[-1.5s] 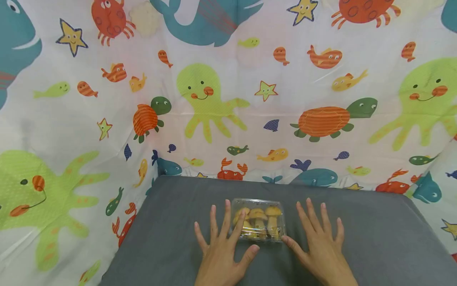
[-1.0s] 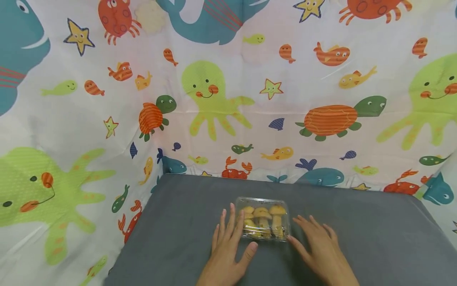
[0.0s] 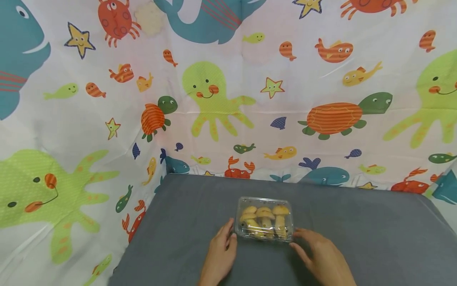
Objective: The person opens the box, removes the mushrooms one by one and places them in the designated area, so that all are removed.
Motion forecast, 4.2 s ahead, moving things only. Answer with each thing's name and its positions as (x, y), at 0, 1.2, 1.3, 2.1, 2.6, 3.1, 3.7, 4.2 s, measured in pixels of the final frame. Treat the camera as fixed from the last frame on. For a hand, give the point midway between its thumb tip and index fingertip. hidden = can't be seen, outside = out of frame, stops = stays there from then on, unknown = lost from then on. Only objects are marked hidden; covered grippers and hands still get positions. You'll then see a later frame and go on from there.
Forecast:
right hand: (291, 239) (286, 236) (286, 234) (289, 231) (294, 216) (297, 201) (296, 188) (294, 182)

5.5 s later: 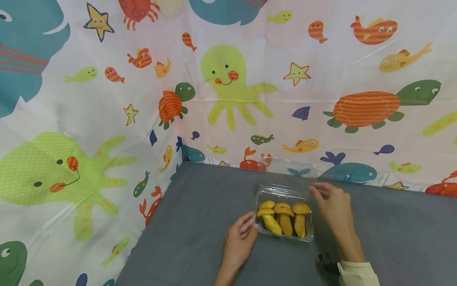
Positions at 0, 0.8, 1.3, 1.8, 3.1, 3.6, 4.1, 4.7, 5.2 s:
right hand: (312, 185) (312, 185) (311, 186) (311, 187) (318, 189) (313, 202) (309, 210) (304, 209) (304, 208)

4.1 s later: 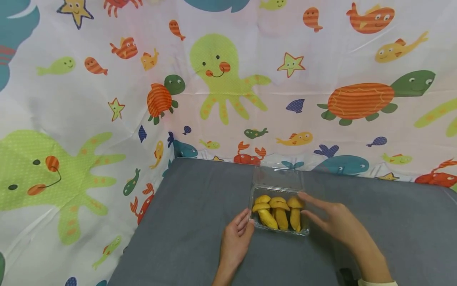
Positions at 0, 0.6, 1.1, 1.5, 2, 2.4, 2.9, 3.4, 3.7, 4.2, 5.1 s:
small yellow mushroom: (295, 212) (295, 212) (295, 213) (297, 211) (302, 206) (311, 200) (320, 195) (323, 193) (321, 193) stops
right hand: (303, 204) (298, 203) (298, 203) (299, 201) (305, 196) (316, 190) (325, 185) (326, 184) (323, 184) (321, 184) (319, 186)

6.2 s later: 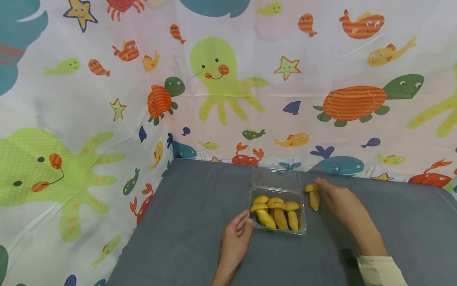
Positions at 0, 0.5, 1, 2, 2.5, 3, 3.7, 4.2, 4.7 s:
right hand: (319, 188) (311, 189) (302, 194) (282, 205) (279, 205) (279, 204) (281, 202) (285, 200) (289, 198)

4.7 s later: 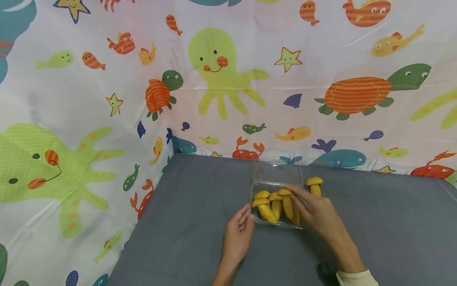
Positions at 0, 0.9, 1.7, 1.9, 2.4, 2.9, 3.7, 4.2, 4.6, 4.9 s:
yellow mushroom with thick stem: (287, 203) (301, 196) (328, 191) (333, 191) (347, 192) (350, 192) (344, 192) (341, 191) stops
right hand: (290, 193) (307, 186) (332, 181) (339, 180) (353, 180) (356, 180) (349, 180) (344, 179) (339, 178) (338, 178)

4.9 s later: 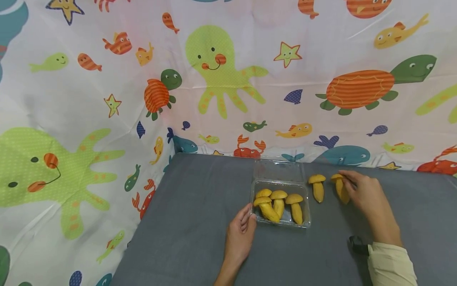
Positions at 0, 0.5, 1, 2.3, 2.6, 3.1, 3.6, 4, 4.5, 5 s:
right hand: (341, 175) (340, 176) (341, 177) (330, 182) (309, 186) (279, 195) (270, 197) stops

